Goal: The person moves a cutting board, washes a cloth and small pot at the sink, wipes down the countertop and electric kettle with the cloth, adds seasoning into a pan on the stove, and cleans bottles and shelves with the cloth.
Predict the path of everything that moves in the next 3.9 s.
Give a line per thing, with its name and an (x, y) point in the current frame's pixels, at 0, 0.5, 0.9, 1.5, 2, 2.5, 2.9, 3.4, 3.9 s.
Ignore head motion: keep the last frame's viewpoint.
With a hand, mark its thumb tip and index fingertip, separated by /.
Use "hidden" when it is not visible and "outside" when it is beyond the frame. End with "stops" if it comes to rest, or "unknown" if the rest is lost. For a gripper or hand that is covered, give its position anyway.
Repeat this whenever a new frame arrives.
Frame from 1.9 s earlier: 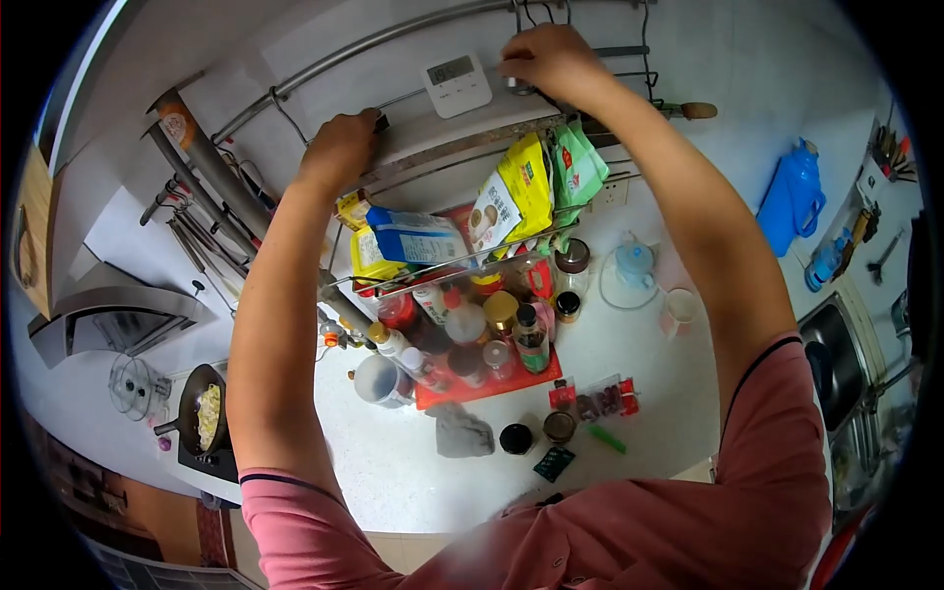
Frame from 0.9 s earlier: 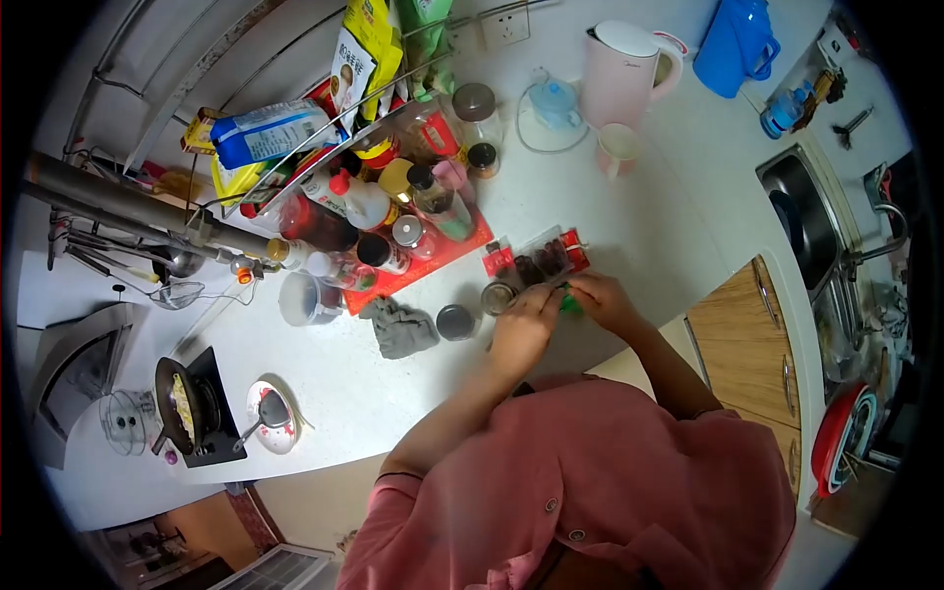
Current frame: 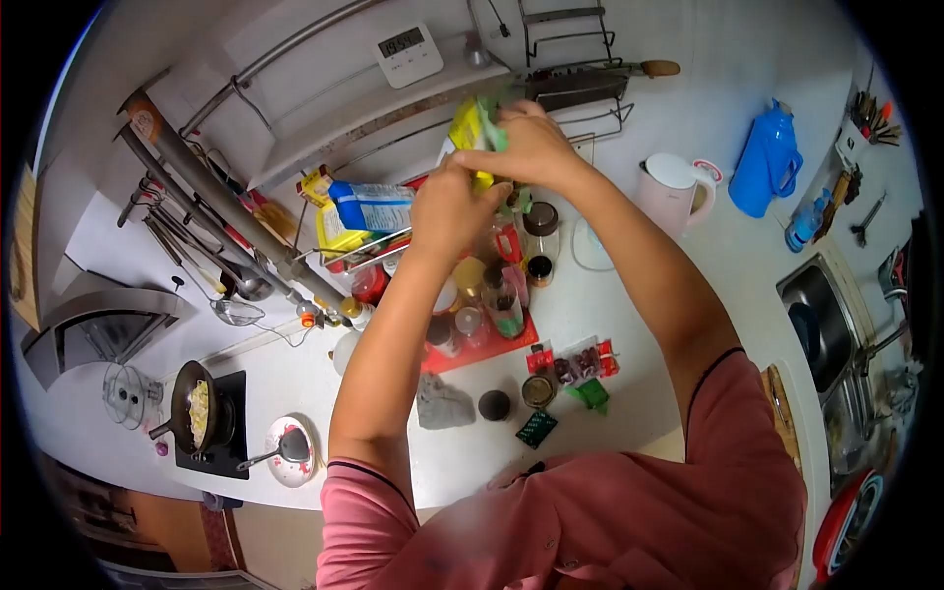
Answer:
yellow pouch and green bag bundle: (475, 133) (438, 149) (407, 187) (633, 304) (670, 345) (670, 353) stops
blue and white bag: (372, 205) (372, 205) (372, 205) (372, 205) (372, 205) (372, 205) (357, 200) (498, 154) (598, 310)
yellow plastic tub: (339, 232) (339, 232) (339, 232) (339, 232) (339, 232) (339, 232) (339, 232) (356, 236) (363, 198)
left hand: (498, 188)/(463, 165) (470, 204)/(453, 199) (449, 221)/(430, 200) (599, 343)/(609, 311) (618, 384)/(634, 360) (538, 357)/(545, 337) (361, 331)/(363, 316) (370, 230)/(360, 189) (372, 211)/(368, 160)
right hand: (462, 165)/(500, 133) (466, 180)/(463, 169) (429, 242)/(415, 215) (644, 334)/(646, 333) (692, 350)/(704, 340) (632, 310)/(643, 274) (359, 232)/(368, 191) (546, 165)/(552, 147) (613, 316)/(613, 299)

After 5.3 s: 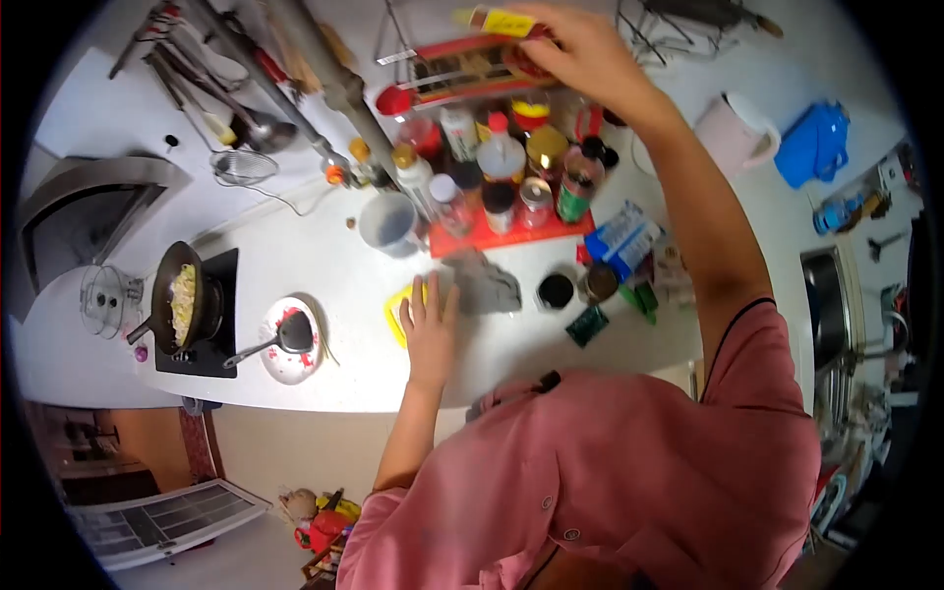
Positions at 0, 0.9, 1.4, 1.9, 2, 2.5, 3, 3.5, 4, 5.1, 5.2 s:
gray cleaning cloth: (484, 283) (529, 286) (600, 96) outside outside outside outside outside outside outside outside
slim yellow and brown box: (503, 22) (641, 319) stops
left hand: (453, 333)/(453, 286) (518, 304)/(518, 271) (490, 134)/(486, 70) outside stops
right hand: (523, 43)/(506, 11) (637, 289)/(636, 259) (631, 86)/(614, 41) outside outside outside outside outside outside outside outside

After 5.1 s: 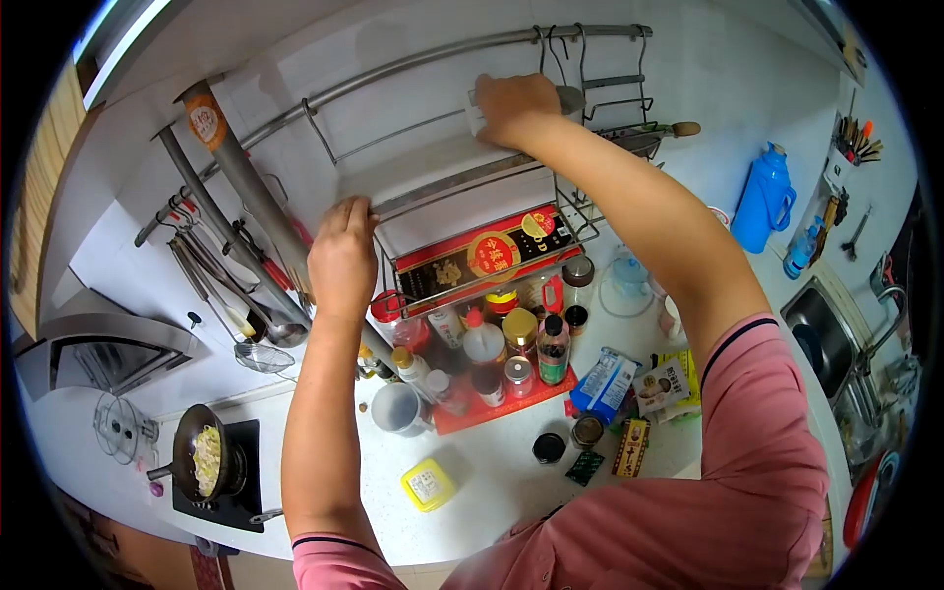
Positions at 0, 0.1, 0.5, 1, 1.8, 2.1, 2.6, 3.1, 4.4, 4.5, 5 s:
gray cleaning cloth: (568, 100) (569, 100) (581, 142) (571, 155) (557, 285) (465, 268) (353, 284) (434, 260) (548, 177) (568, 187) (595, 242)
left hand: (372, 216)/(365, 200) (372, 217)/(365, 201) (372, 217)/(365, 199) (371, 219)/(365, 203) (363, 244)/(362, 199) (379, 302)/(368, 291) (376, 299)/(318, 288) (350, 322)/(329, 295) (424, 278)/(407, 291) stops
right hand: (488, 131)/(494, 97) (485, 130)/(493, 95) (548, 103)/(550, 90) (528, 126)/(530, 120) (546, 236)/(543, 244) (468, 215)/(457, 228) (346, 274)/(353, 281) (456, 224)/(437, 230) (565, 175)/(566, 169) (575, 183)/(585, 176) (604, 236)/(597, 233)

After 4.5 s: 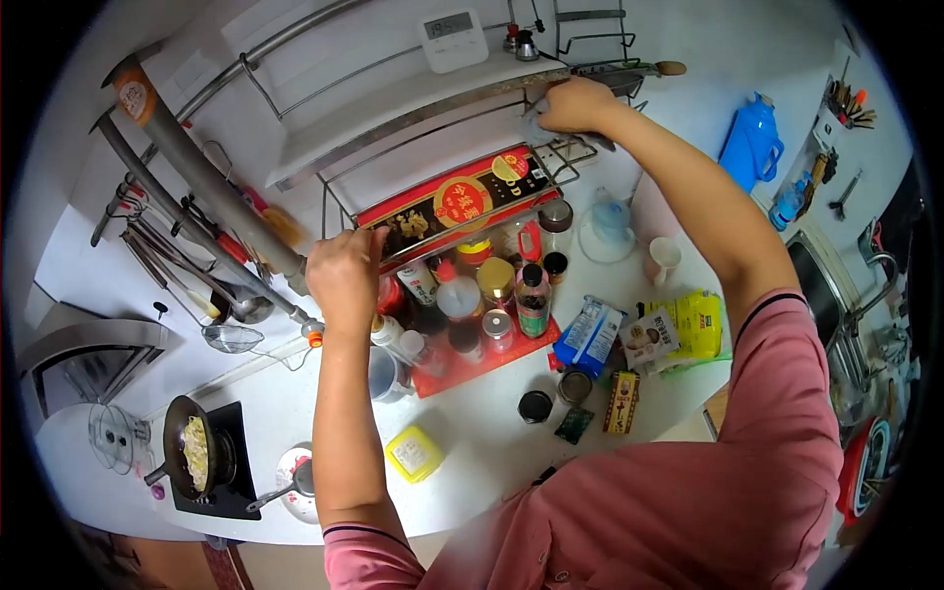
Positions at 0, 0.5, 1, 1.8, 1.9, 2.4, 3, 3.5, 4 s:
gray cleaning cloth: (543, 124) (575, 183) (534, 147) (488, 214) (454, 225) (451, 253) (405, 284) (468, 312) (527, 421)
left hand: (382, 233)/(365, 250) (384, 233)/(366, 250) (385, 233)/(367, 247) (382, 232)/(365, 248) (378, 231)/(362, 247) (379, 233)/(363, 253) (380, 234)/(363, 254) (380, 230)/(365, 250) (527, 458)/(520, 434)
right hand: (551, 119)/(561, 113) (585, 176)/(577, 173) (532, 134)/(534, 142) (478, 217)/(474, 208) (444, 235)/(439, 227) (455, 242)/(445, 245) (373, 285)/(368, 269) (471, 304)/(464, 291) (527, 405)/(509, 403)

